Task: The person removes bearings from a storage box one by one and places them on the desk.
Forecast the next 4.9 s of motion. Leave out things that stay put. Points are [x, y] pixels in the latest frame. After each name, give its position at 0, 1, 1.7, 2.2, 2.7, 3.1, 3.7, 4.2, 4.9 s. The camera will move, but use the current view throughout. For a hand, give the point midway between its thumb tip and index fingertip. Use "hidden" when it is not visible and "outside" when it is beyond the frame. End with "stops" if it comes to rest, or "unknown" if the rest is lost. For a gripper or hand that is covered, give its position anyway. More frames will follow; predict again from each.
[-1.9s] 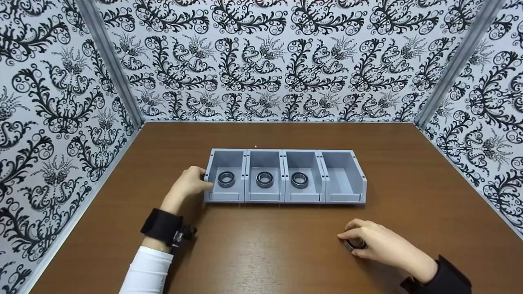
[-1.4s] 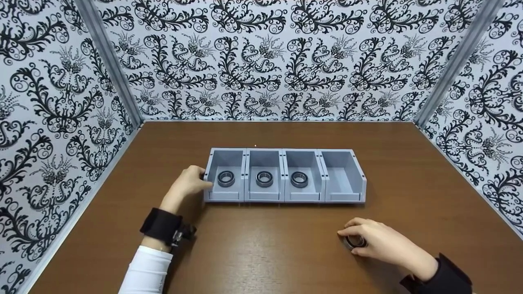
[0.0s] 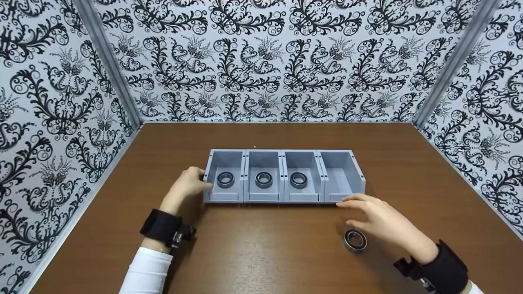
right hand: [344, 215] [329, 196] [315, 185] [309, 180] [306, 175] [303, 175] [299, 176] [296, 177] [295, 181]

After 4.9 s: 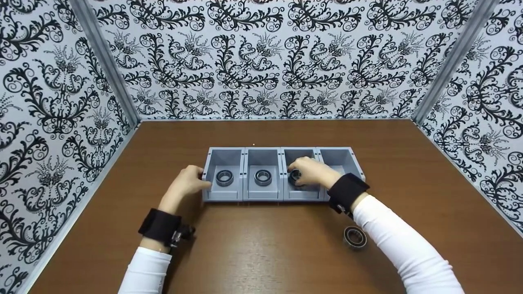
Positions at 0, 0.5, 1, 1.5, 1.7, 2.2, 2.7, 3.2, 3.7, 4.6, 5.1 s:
black and silver ball bearing: [297, 177] [298, 177] [298, 176] [297, 177] [297, 177] [297, 177] [297, 176] [298, 174] [298, 172] [299, 168] [299, 166]

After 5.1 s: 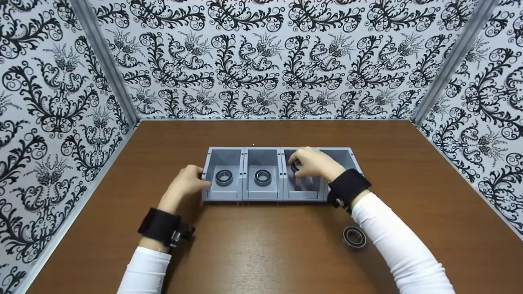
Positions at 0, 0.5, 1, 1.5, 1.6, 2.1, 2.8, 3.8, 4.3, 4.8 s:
black and silver ball bearing: [299, 166] [300, 163] [300, 161] [299, 159] [299, 159] [300, 160] [302, 161] [303, 169] [305, 176] [305, 183]
right hand: [295, 172] [294, 169] [295, 168] [294, 166] [294, 166] [295, 166] [296, 168] [298, 174] [301, 181] [301, 188]

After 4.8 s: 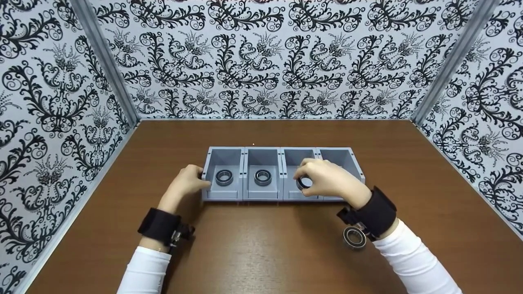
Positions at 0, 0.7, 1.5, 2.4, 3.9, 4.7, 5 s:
black and silver ball bearing: [306, 183] [308, 189] [309, 198] [310, 209] [309, 229] [308, 237] [307, 239]
right hand: [301, 188] [304, 193] [305, 203] [307, 214] [307, 235] [305, 244] [305, 247]

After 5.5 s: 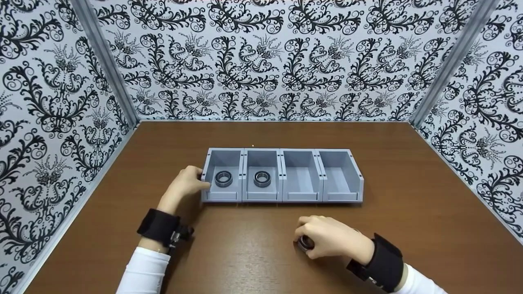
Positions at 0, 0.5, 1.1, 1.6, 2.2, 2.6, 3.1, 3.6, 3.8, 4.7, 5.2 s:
right hand: [305, 249] [304, 249] [304, 250] [303, 250] [302, 250] [301, 250] [302, 250] [302, 248] [303, 245] [316, 220] [326, 206]

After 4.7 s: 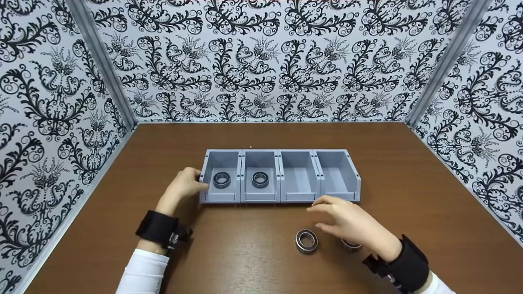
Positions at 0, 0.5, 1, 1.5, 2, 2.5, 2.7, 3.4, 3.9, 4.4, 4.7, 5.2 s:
right hand: [314, 220] [323, 205] [337, 192] [349, 182] [355, 179] [357, 178] [356, 179] [353, 180] stops

